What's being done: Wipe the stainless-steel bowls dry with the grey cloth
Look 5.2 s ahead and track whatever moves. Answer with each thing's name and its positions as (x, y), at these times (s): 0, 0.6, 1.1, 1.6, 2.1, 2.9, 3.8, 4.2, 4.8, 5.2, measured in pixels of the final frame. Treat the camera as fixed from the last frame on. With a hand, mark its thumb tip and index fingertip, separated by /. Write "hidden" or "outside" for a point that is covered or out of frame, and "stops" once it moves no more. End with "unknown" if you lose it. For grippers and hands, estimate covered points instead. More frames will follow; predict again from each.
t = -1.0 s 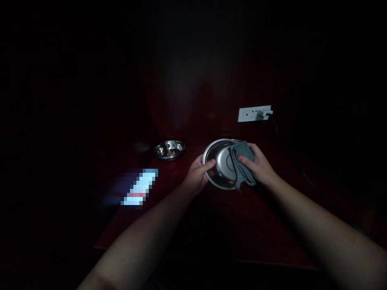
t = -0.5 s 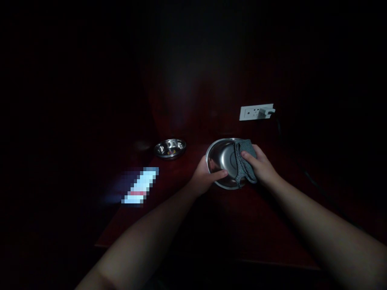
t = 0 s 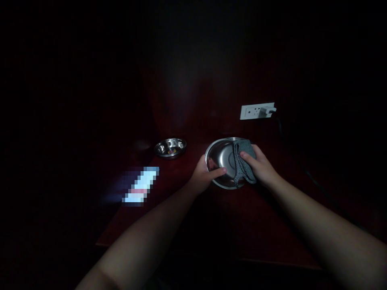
right hand: (240, 153)/(241, 148) (240, 153)/(241, 148) (240, 154)/(241, 148) (240, 154)/(241, 148) (240, 154)/(241, 148) (249, 147)/(243, 149) (242, 152)/(241, 148) (241, 153)/(241, 148) (237, 157)/(241, 149) (237, 158)/(241, 149)

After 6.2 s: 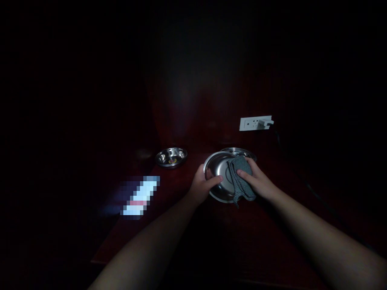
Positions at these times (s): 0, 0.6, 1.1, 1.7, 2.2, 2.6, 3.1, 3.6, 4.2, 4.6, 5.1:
stainless-steel bowl: (226, 177) (227, 178) (228, 176) (229, 174) (229, 175) (227, 177) (226, 185) (227, 182) (226, 180) (228, 185) (227, 191)
left hand: (223, 177)/(215, 166) (223, 178)/(216, 166) (217, 170)/(214, 161) (228, 185)/(220, 163) (227, 182)/(218, 163) (225, 179)/(215, 163) (219, 173)/(214, 170) (216, 170)/(214, 169) (220, 173)/(218, 169) (222, 174)/(222, 170) (222, 175)/(223, 172)
right hand: (237, 170)/(238, 160) (237, 171)/(237, 161) (240, 162)/(241, 160) (241, 161)/(245, 161) (240, 162)/(242, 162) (238, 164)/(240, 163) (235, 168)/(235, 167) (236, 166)/(236, 165) (236, 167)/(236, 163) (236, 168)/(235, 166) (234, 174)/(232, 168)

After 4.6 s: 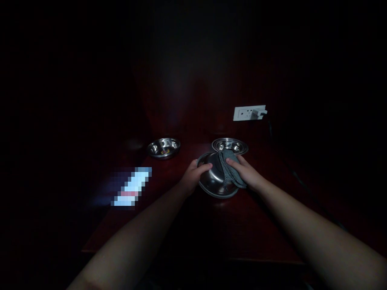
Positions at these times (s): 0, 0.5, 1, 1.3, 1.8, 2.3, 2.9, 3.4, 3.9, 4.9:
stainless-steel bowl: (218, 175) (217, 180) (218, 185) (220, 183) (221, 184) (223, 188) (223, 184) (225, 171) (213, 170) (219, 171)
grey cloth: (233, 168) (231, 172) (233, 176) (234, 173) (234, 174) (236, 178) (237, 173) (239, 162) (230, 169) (232, 167)
left hand: (213, 165)/(214, 161) (213, 165)/(214, 163) (213, 164)/(214, 165) (211, 162)/(214, 164) (211, 162)/(214, 166) (213, 163)/(214, 169) (207, 159)/(214, 164) (215, 173)/(214, 161) (204, 159)/(204, 157) (207, 162)/(208, 160)
right hand: (227, 159)/(226, 157) (225, 164)/(223, 159) (224, 166)/(221, 160) (225, 165)/(222, 159) (224, 165)/(222, 160) (226, 168)/(222, 161) (226, 166)/(224, 161) (234, 153)/(235, 151) (229, 157)/(226, 158) (227, 157)/(229, 155)

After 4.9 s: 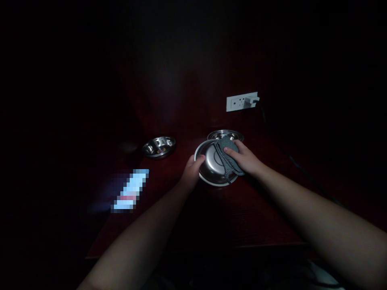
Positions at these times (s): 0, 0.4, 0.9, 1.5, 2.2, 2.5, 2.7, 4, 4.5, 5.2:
left hand: (204, 155)/(205, 154) (205, 155)/(205, 154) (204, 156)/(205, 154) (205, 156)/(204, 155) (205, 156)/(204, 154) (202, 155)/(204, 153) (200, 153)/(203, 150) (210, 161)/(206, 151) (207, 159)/(206, 150) (207, 158)/(208, 151)

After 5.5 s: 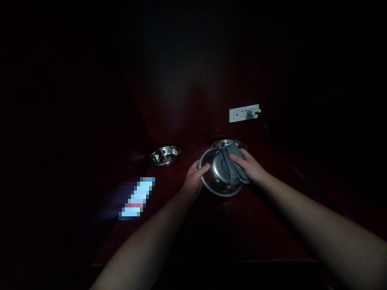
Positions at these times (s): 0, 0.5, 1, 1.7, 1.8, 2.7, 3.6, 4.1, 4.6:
stainless-steel bowl: (221, 172) (225, 166) (222, 166) (221, 167) (221, 167) (222, 163) stops
left hand: (210, 165)/(210, 160) (225, 181)/(217, 161) (222, 177)/(215, 157) (221, 175)/(214, 157) (220, 175)/(213, 157) (212, 171)/(211, 160) (221, 176)/(215, 158) stops

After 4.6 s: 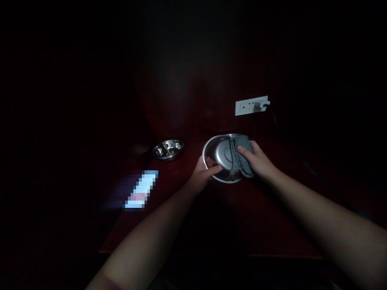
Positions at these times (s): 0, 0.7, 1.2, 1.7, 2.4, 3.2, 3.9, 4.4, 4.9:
stainless-steel bowl: (225, 158) (225, 160) (226, 161) (226, 163) (225, 165) (224, 165) (224, 164) (224, 165) (227, 168)

